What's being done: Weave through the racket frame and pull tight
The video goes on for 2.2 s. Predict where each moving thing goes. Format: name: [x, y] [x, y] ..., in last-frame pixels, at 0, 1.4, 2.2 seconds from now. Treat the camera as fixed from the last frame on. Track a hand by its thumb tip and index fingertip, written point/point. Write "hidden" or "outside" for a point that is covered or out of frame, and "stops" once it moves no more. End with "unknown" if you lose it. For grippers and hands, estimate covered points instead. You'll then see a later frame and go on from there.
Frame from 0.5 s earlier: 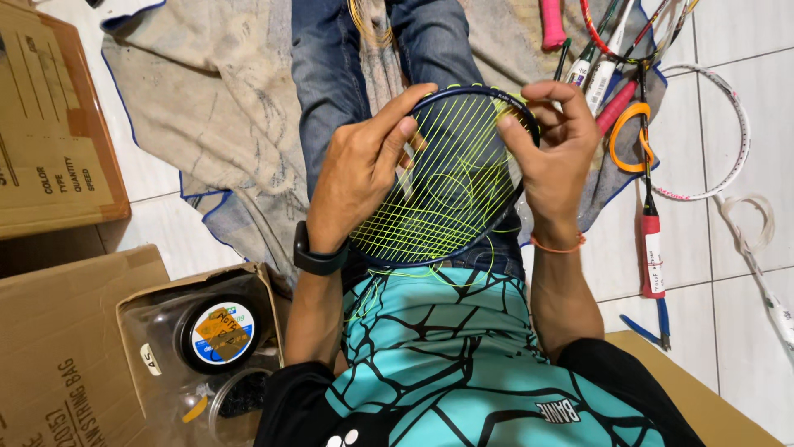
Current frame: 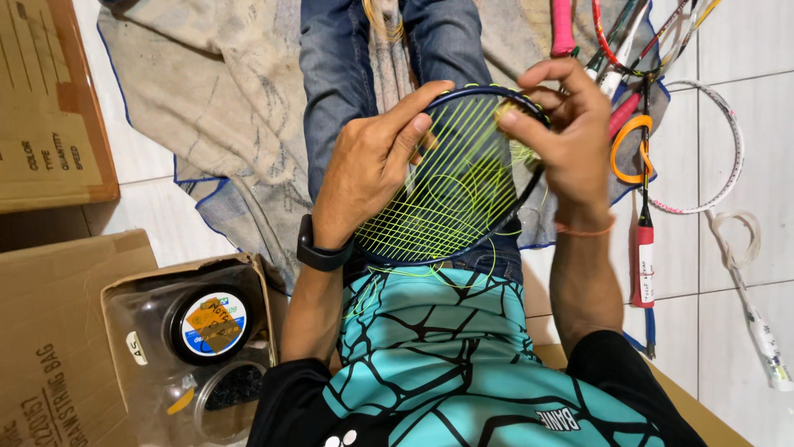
dark blue badminton racket: [452, 178] [438, 181] [412, 185]
neon yellow racket string: [486, 186] [455, 182] [430, 196]
left hand: [425, 119]/[449, 83] [419, 133]/[422, 127] [366, 153]/[372, 147]
right hand: [499, 109]/[523, 84] [451, 135]/[423, 72] [405, 135]/[372, 72]

